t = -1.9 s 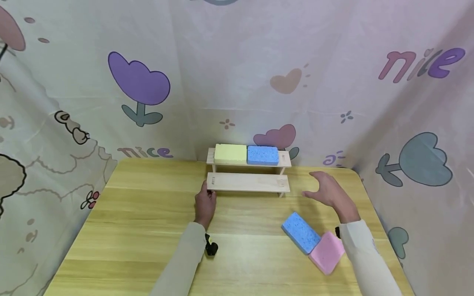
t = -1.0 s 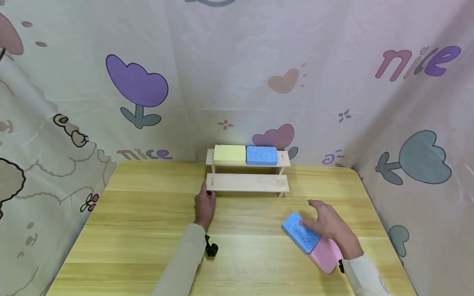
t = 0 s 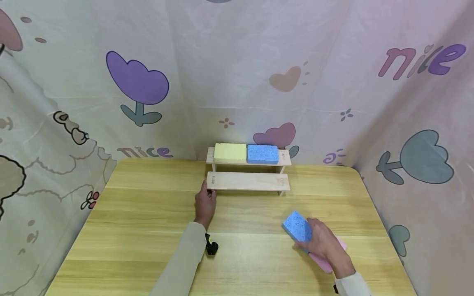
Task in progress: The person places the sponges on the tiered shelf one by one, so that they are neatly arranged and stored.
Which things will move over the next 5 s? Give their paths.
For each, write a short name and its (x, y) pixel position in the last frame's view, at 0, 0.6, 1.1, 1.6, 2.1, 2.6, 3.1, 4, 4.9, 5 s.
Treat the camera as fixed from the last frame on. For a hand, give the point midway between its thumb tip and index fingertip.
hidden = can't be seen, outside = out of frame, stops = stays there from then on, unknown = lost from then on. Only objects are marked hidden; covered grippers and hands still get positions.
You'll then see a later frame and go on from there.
blue sponge: (301, 231) (301, 231) (300, 231) (300, 231) (296, 222) (290, 206) (275, 195) (251, 183) (230, 178) (229, 178)
right hand: (299, 234) (299, 237) (301, 236) (301, 236) (297, 224) (289, 209) (275, 198) (249, 185) (230, 179) (229, 179)

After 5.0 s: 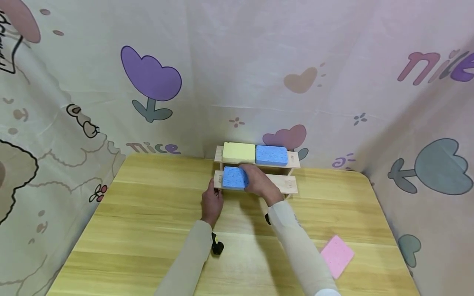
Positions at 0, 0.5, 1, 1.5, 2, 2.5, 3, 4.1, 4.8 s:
right hand: (237, 179) (235, 179) (234, 179) (233, 180) (233, 180) (234, 179) (234, 181) (261, 191) (295, 211)

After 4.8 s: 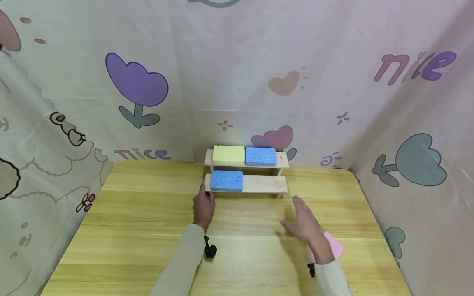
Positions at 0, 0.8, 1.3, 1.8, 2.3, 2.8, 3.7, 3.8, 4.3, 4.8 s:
pink sponge: (327, 251) (327, 251) (327, 251) (327, 251) (325, 254) (324, 252) (320, 248) (319, 246) (313, 234) (302, 221)
right hand: (285, 210) (323, 227) (333, 239) (331, 244) (328, 249) (328, 249) (325, 247) (324, 245) (317, 236) (305, 223)

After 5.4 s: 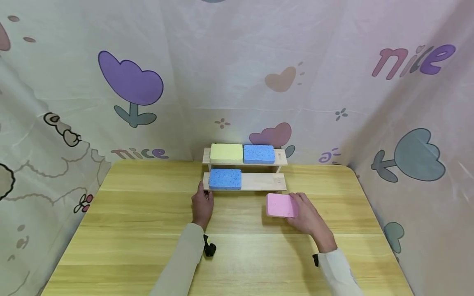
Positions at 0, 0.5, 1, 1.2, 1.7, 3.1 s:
pink sponge: (283, 206) (272, 192) (263, 183) (261, 181) stops
right hand: (285, 207) (273, 193) (265, 184) (261, 182) (259, 180) (257, 181)

